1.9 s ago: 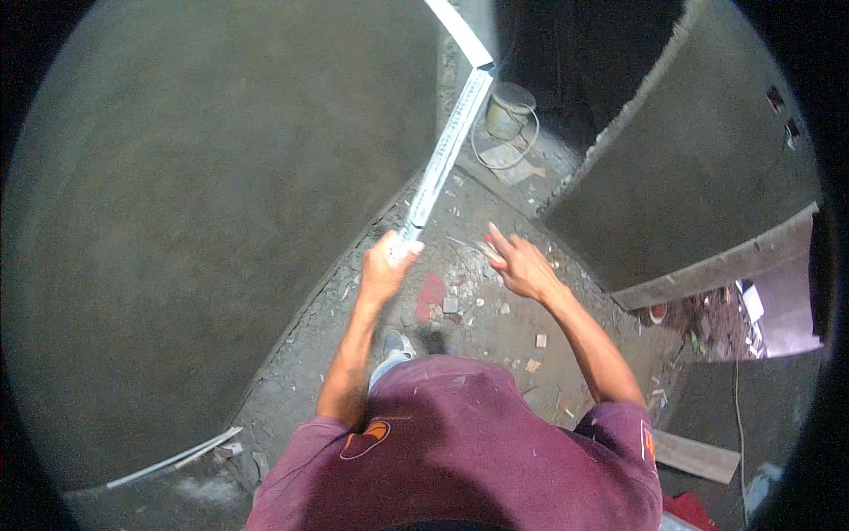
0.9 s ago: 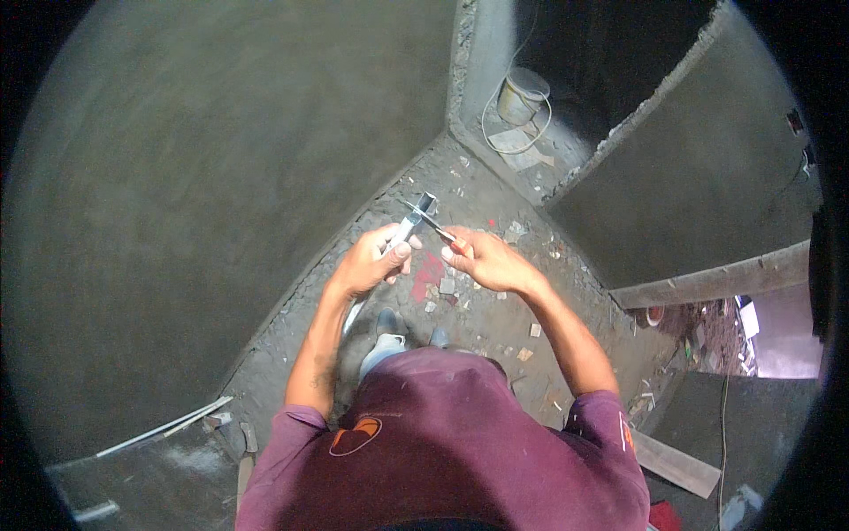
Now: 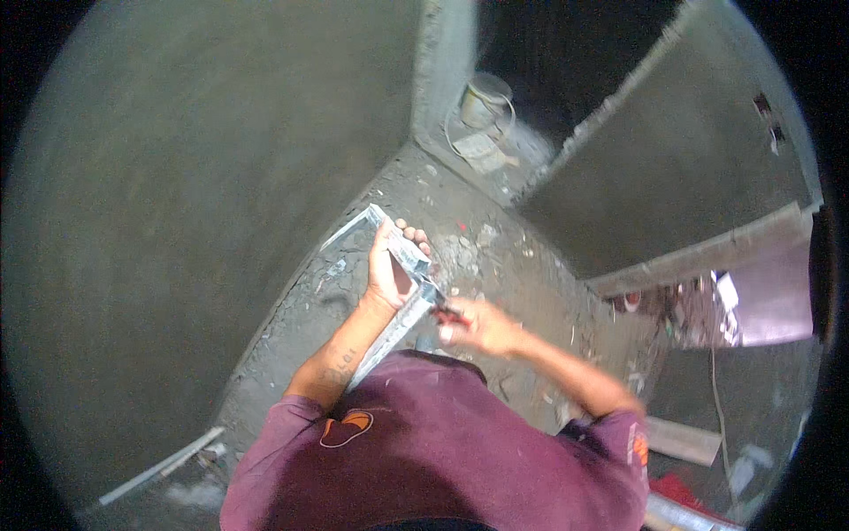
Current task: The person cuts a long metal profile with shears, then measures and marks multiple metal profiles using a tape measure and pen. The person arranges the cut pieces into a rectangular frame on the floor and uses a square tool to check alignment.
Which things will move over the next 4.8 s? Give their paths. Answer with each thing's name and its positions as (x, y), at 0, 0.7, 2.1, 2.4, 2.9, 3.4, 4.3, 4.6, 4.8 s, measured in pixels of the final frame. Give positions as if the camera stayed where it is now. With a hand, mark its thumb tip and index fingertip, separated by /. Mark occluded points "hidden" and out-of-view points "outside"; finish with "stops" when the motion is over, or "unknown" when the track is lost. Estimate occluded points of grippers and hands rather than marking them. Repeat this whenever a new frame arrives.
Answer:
red-handled metal shears: (444, 309) (234, 326) hidden (247, 387) (427, 299) (455, 318) (478, 416) (477, 420) (528, 443)
long metal profile: (391, 335) (237, 310) (130, 522) (157, 501) (157, 501) (157, 501) hidden hidden hidden
short metal profile piece: (401, 246) (220, 419) outside (203, 489) (340, 389) (368, 320) (453, 366) (429, 381) (504, 411)
short metal profile piece: (345, 230) (120, 429) hidden outside (376, 317) (387, 211) (547, 382) (535, 370) (583, 400)
left hand: (380, 218)/(396, 225) (239, 407)/(227, 392) outside (204, 494)/(203, 489) (354, 393)/(327, 389) (391, 335)/(361, 327) (432, 376)/(452, 362) (520, 344)/(493, 382) (601, 380)/(589, 419)
right hand: (433, 338)/(431, 314) (189, 342)/(170, 280) (295, 393)/(301, 388) (262, 408)/(264, 400) (410, 302)/(393, 273) (448, 337)/(431, 330) (454, 429)/(470, 416) (462, 431)/(463, 418) (520, 450)/(509, 440)

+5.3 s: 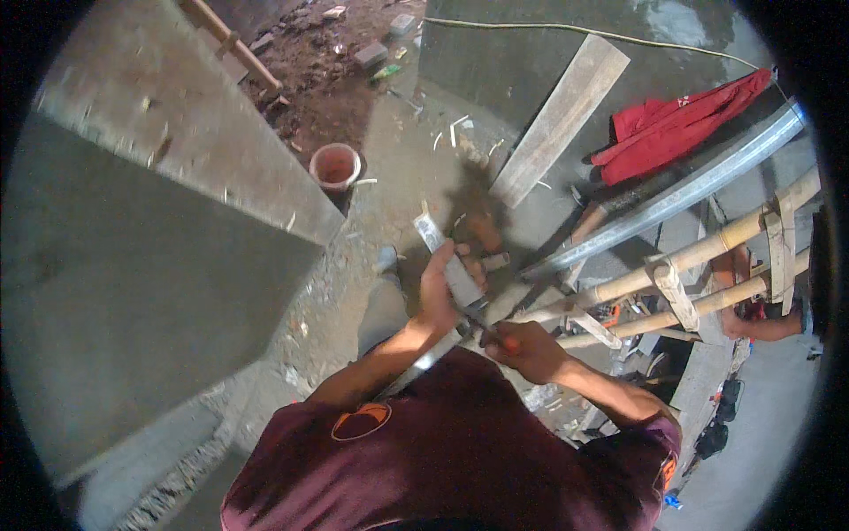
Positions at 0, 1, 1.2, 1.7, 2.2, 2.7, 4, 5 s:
red-handled metal shears: (494, 336) outside outside outside outside outside outside outside
short metal profile piece: (424, 362) outside outside outside outside outside outside outside
short metal profile piece: (448, 263) (345, 6) outside outside outside outside outside outside
left hand: (446, 243)/(462, 254) (334, 0)/(354, 10) outside outside outside outside outside outside
right hand: (485, 354)/(484, 346) outside outside outside outside outside outside outside

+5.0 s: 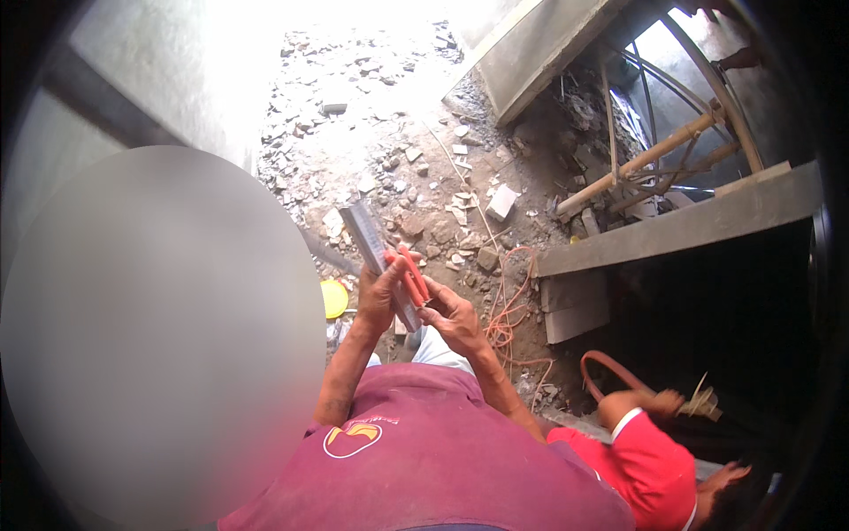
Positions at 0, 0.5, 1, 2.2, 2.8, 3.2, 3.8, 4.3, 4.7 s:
red-handled metal shears: (409, 273) (437, 103) (425, 27) (403, 10) outside outside outside outside outside
short metal profile piece: (383, 263) (431, 115) (415, 23) (310, 19) outside outside outside outside outside
short metal profile piece: (373, 259) (421, 106) (408, 21) (307, 18) outside outside outside outside outside
left hand: (400, 260)/(404, 254) (418, 99)/(438, 99) (428, 18)/(418, 22) (321, 18)/(316, 22) outside/(326, 0) outside outside outside outside
right hand: (420, 308)/(421, 279) (456, 121)/(453, 110) (426, 34)/(424, 26) (405, 9)/(409, 16) outside/(411, 1) outside outside outside outside

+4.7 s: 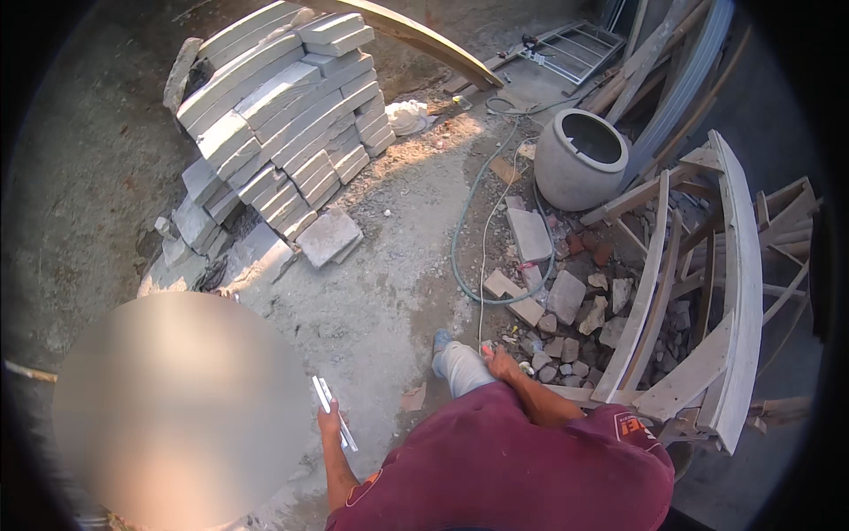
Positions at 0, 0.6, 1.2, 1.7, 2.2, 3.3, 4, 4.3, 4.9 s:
red-handled metal shears: (487, 350) (492, 205) (509, 115) (552, 95) hidden hidden (595, 24) (603, 39) (585, 22)
short metal profile piece: (338, 413) (381, 248) (452, 68) (462, 99) (493, 44) (531, 21) (548, 34) (564, 35) (566, 35)
short metal profile piece: (329, 410) (376, 247) (450, 64) (459, 98) (490, 42) (528, 20) (547, 33) (563, 35) (565, 35)
left hand: (339, 399)/(339, 403) (385, 253)/(380, 267) (457, 64)/(454, 69) (466, 98)/(461, 105) (496, 42)/(492, 46) (531, 19)/(530, 22) (551, 33)/(549, 36) (567, 34)/(566, 38) (570, 35)/(567, 38)
right hand: (488, 358)/(499, 351) (489, 205)/(496, 216) (511, 114)/(515, 124) (551, 94)/(554, 101) (553, 104)/(554, 109) (592, 61)/(593, 63) (595, 23)/(597, 27) (602, 36)/(605, 39) (585, 21)/(587, 23)

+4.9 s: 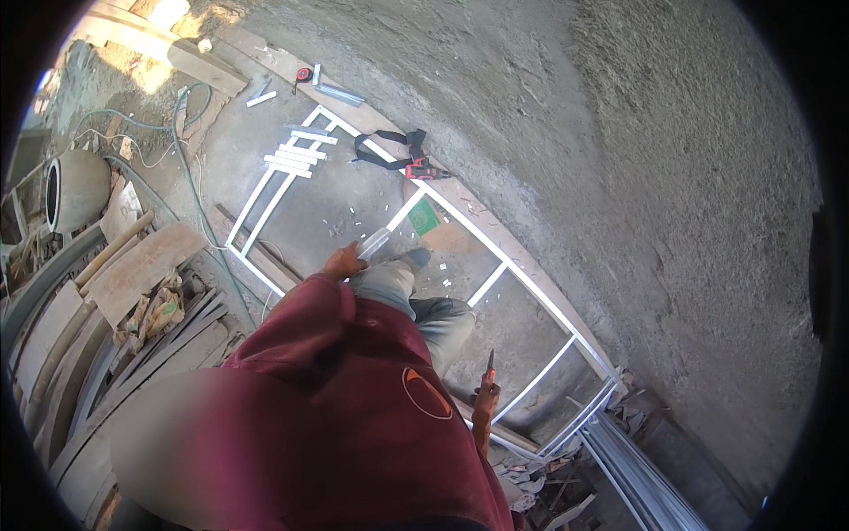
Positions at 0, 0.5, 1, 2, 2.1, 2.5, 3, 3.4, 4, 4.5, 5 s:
red-handled metal shears: (490, 373) (504, 277) (476, 189) (159, 130) (162, 150) (190, 183) (218, 179) (221, 184) stops
short metal profile piece: (373, 247) (307, 298) (374, 366) (234, 317) (221, 294) (233, 185) (253, 183) stops
short metal profile piece: (369, 243) (302, 303) (369, 371) (222, 326) (209, 306) (226, 192) (249, 187) (245, 184) (251, 207) (241, 135) (266, 124)
left hand: (361, 262)/(351, 247) (322, 304)/(315, 314) (379, 361)/(377, 373) (213, 313)/(228, 318) (198, 294)/(214, 297) (217, 191)/(231, 196) (247, 178)/(254, 185) (243, 180)/(251, 182) (240, 203)/(251, 200) (231, 124)/(243, 119) (256, 122)/(267, 115)
right hand: (484, 373)/(481, 379) (503, 276)/(511, 278) (480, 192)/(489, 190) (170, 125)/(182, 118) (169, 146)/(178, 138) (198, 176)/(197, 172) (228, 175)/(228, 168) (230, 173)/(228, 170) (174, 138)/(177, 138) (162, 140)/(169, 135) (158, 164)/(163, 160)

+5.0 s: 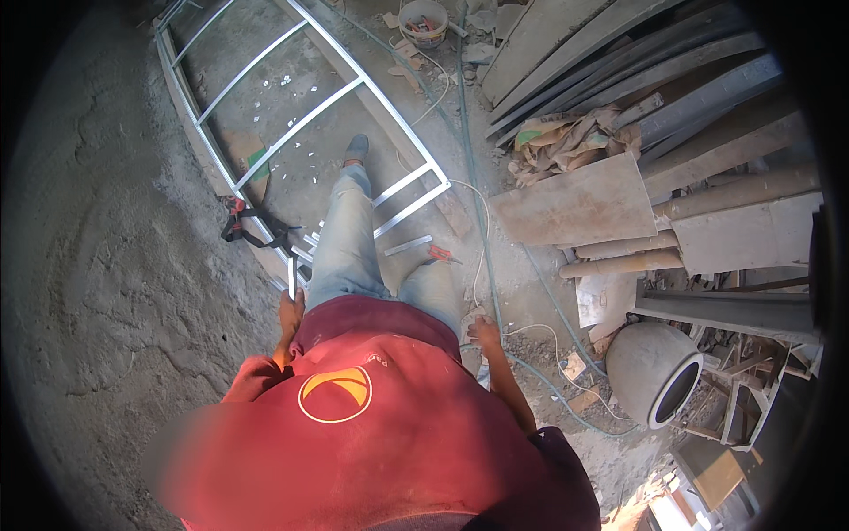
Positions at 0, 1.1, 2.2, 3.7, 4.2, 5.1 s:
short metal profile piece: (292, 284) (233, 173) (408, 27) (214, 119) (277, 128) hidden
steel try square: hidden hidden (440, 27) (250, 116) (331, 123) hidden
left hand: (298, 290)/(293, 293) (239, 169)/(239, 176) (411, 22)/(407, 32) (214, 111)/(220, 124) (286, 133)/(287, 145) (367, 376)/(367, 372)
right hand: (474, 318)/(472, 319) (419, 120)/(421, 128) (465, 42)/(467, 37) (279, 127)/(285, 116) (388, 249)/(390, 269) (511, 357)/(516, 352)

